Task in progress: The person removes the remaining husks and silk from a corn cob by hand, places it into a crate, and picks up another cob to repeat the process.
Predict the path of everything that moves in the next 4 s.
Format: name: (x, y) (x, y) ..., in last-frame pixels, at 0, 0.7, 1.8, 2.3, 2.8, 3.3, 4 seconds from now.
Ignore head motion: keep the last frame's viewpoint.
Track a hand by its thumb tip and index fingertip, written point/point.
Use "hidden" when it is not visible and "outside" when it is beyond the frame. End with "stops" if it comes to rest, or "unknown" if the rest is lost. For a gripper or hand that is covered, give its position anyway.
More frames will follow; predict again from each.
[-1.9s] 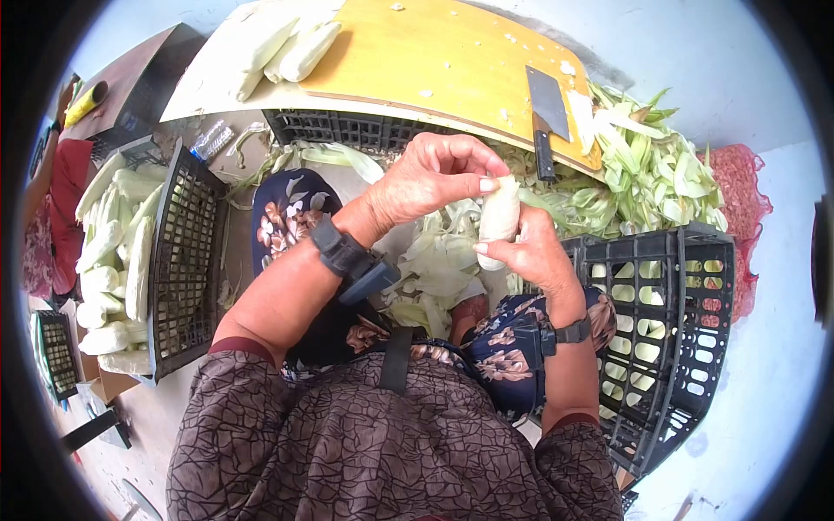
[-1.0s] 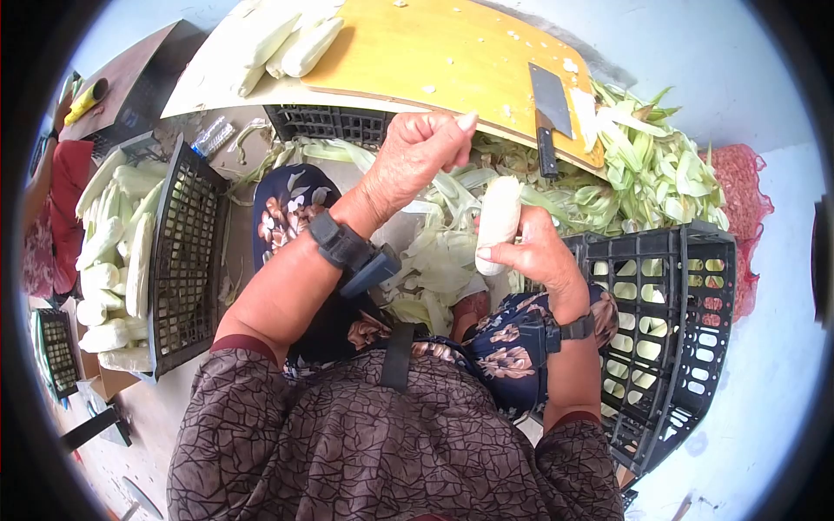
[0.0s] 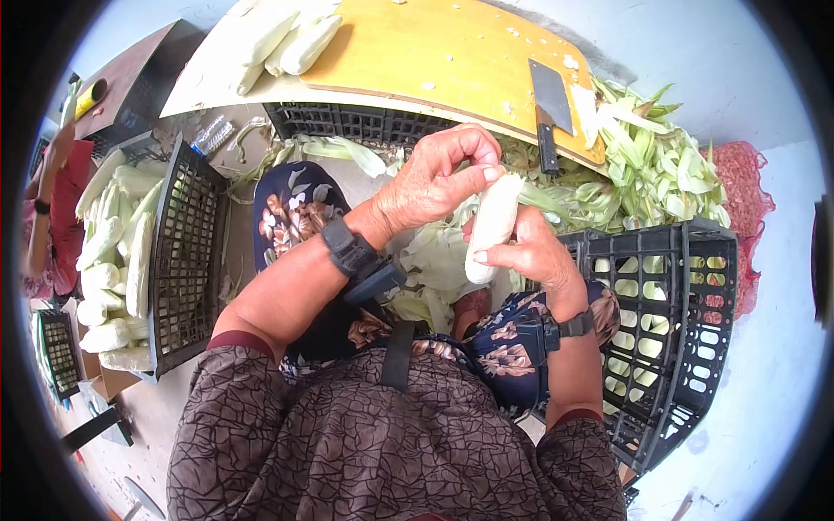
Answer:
pale husked corn cob: (494, 227) (504, 225) (511, 200) (495, 206) (488, 222) stops
left hand: (496, 177)/(487, 177) (428, 86)/(430, 112) (503, 193)/(510, 190) (517, 224)/(512, 197) (506, 238)/(508, 219) (508, 240)/(506, 231) (500, 239)/(504, 230)
right hand: (484, 258)/(474, 231) (499, 258)/(483, 232) (500, 203)/(520, 206) (544, 183)/(540, 183) (524, 182)/(524, 172) (532, 181)/(529, 182) (534, 172)/(531, 163)

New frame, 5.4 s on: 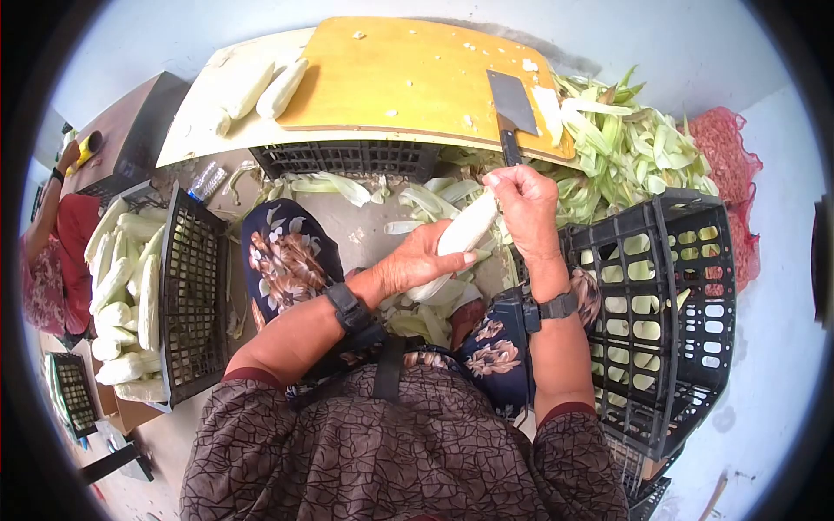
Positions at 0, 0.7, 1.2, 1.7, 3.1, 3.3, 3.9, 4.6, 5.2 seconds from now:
pale husked corn cob: (459, 240) (448, 231) (446, 230) (449, 231) (450, 222) (451, 228) (448, 229) stops
left hand: (475, 259)/(470, 244) (464, 239)/(467, 224) (464, 238)/(465, 225) (468, 242)/(468, 226) (460, 225)/(463, 197) (456, 223)/(465, 208) (450, 215)/(464, 212) (446, 211)/(455, 206) (437, 201)/(457, 207)
right hand: (490, 176)/(489, 180) (491, 173)/(489, 180) (483, 184)/(480, 183) (494, 187)/(490, 186) (492, 180)/(487, 180) (497, 180)/(493, 182) (518, 166)/(510, 169) (599, 160)/(584, 162) (467, 189)/(472, 201)

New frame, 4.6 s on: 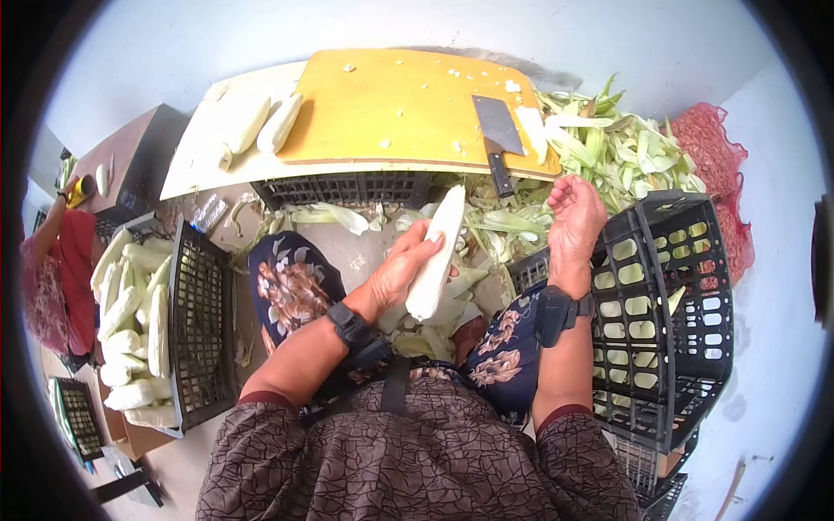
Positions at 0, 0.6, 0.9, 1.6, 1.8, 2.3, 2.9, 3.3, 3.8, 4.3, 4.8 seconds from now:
pale husked corn cob: (437, 251) (438, 251) (440, 256) (441, 255) (445, 252) (446, 246) (448, 241) stops
left hand: (441, 235)/(449, 229) (432, 225)/(451, 230) (440, 238)/(456, 239) (447, 245)/(458, 234) (452, 254)/(457, 236) (453, 256)/(448, 235) (454, 258)/(449, 233) (454, 255)/(443, 228) (455, 257)/(442, 228) (453, 259)/(443, 232) (449, 256)/(439, 231)
right hand: (581, 174)/(567, 177) (459, 212)/(464, 223) (510, 180)/(502, 197) (477, 203)/(478, 220) (514, 184)/(508, 195) (478, 203)/(476, 196) (568, 171)/(553, 180) (503, 190)/(498, 189) (482, 207)/(482, 205) (490, 204)/(494, 207) (557, 176)/(547, 184)

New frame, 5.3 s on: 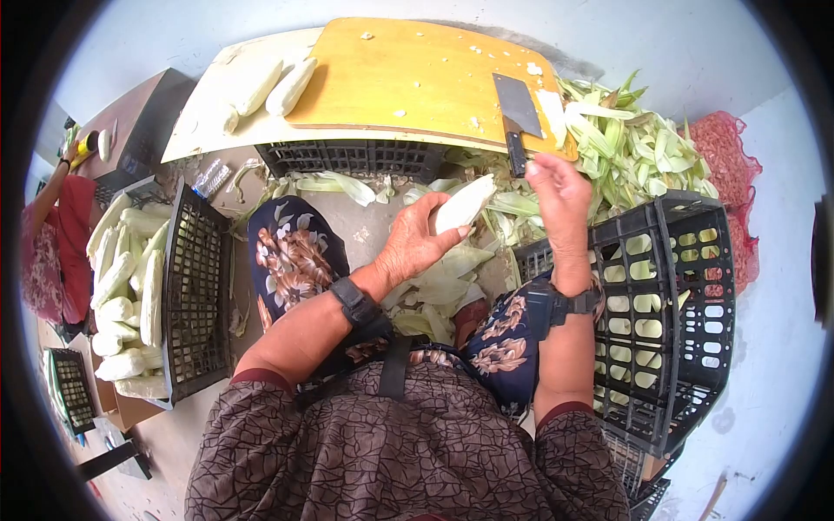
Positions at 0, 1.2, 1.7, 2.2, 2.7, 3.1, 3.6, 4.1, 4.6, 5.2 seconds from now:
pale husked corn cob: (460, 212) (460, 211) (461, 210) (458, 210) (457, 209) (458, 208) (459, 209) (459, 206) (458, 201) (492, 32)
left hand: (460, 231)/(449, 206) (460, 230)/(449, 206) (461, 230)/(451, 206) (458, 230)/(449, 206) (456, 229)/(446, 204) (457, 231)/(447, 205) (461, 230)/(449, 206) (463, 228)/(454, 206) (477, 188)/(478, 177) outside/(509, 9)
right hand: (531, 165)/(534, 158) (500, 180)/(507, 187) (512, 171)/(509, 181) (583, 159)/(571, 169) (508, 173)/(507, 171) (490, 190)/(492, 188) (499, 184)/(497, 184) (506, 174)/(502, 178) (624, 143)/(607, 149) (530, 82)/(502, 107)

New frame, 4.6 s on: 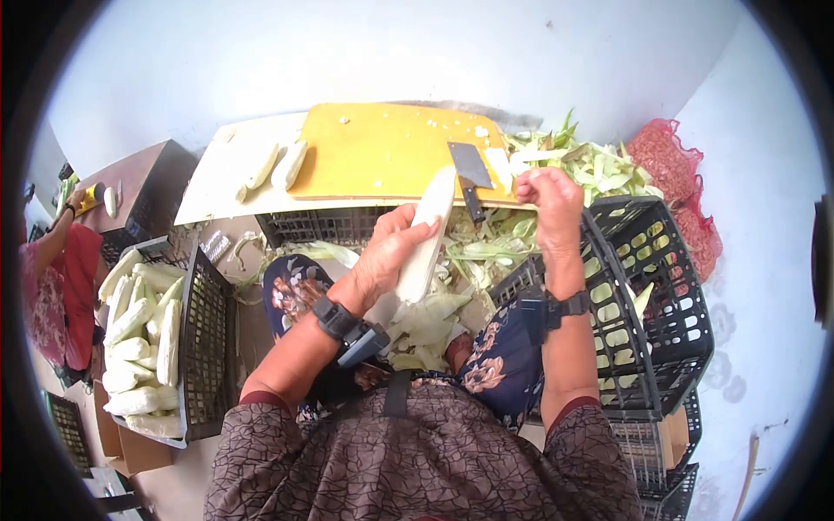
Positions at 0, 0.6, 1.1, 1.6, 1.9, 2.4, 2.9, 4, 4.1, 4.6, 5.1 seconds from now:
pale husked corn cob: (426, 234) (432, 118) (456, 121) (443, 157) (454, 173) (469, 182) (456, 193) (474, 174) (478, 177) (474, 190) (455, 192)
left hand: (437, 222)/(438, 217) (416, 84)/(442, 99) (454, 112)/(463, 121) (447, 157)/(452, 159) (460, 172)/(467, 175) (477, 178)/(480, 177) (452, 145)/(464, 144) (428, 108)/(435, 131) (432, 116)/(440, 134) (443, 127)/(456, 130) (427, 124)/(432, 134)
right hand: (534, 170)/(523, 178) (455, 147)/(444, 166) (463, 154)/(460, 161) (456, 187)/(456, 191) (456, 210)/(459, 210) (455, 227)/(471, 216) (453, 243)/(470, 222) (470, 207)/(465, 198) (474, 211)/(466, 202) (474, 227)/(472, 212) (461, 226)/(453, 215)

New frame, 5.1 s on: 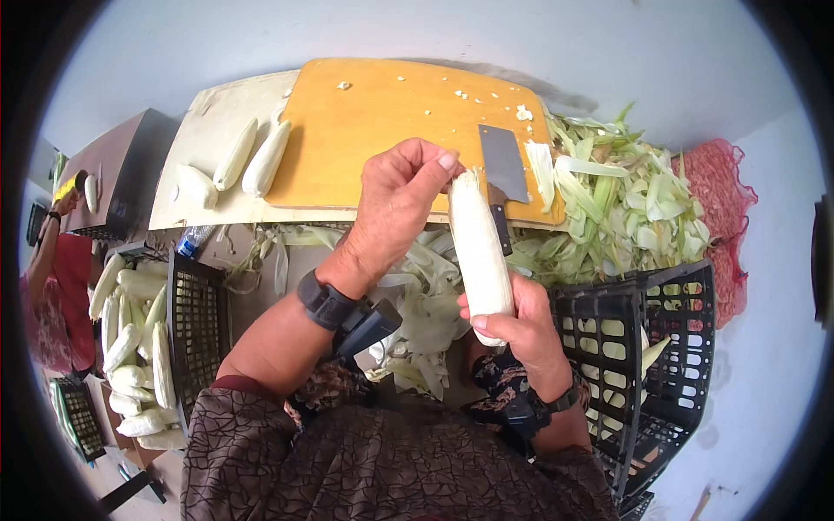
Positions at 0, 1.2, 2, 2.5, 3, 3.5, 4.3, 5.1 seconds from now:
pale husked corn cob: (481, 257) (489, 263) (509, 262) (508, 266) (510, 266) (510, 248) (499, 223) (166, 181)
left hand: (454, 159)/(461, 171) (468, 167)/(479, 182) (431, 138)/(443, 182) (499, 202)/(491, 229) (448, 157)/(450, 184) (523, 256)/(517, 255) (513, 223)/(517, 232) (176, 179)/(166, 169)
right hand: (479, 321)/(473, 285) (484, 325)/(485, 292) (512, 326)/(486, 292) (513, 326)/(485, 296) (512, 324)/(488, 296) (499, 286)/(498, 274) (511, 274)/(498, 248) (498, 263)/(479, 273)

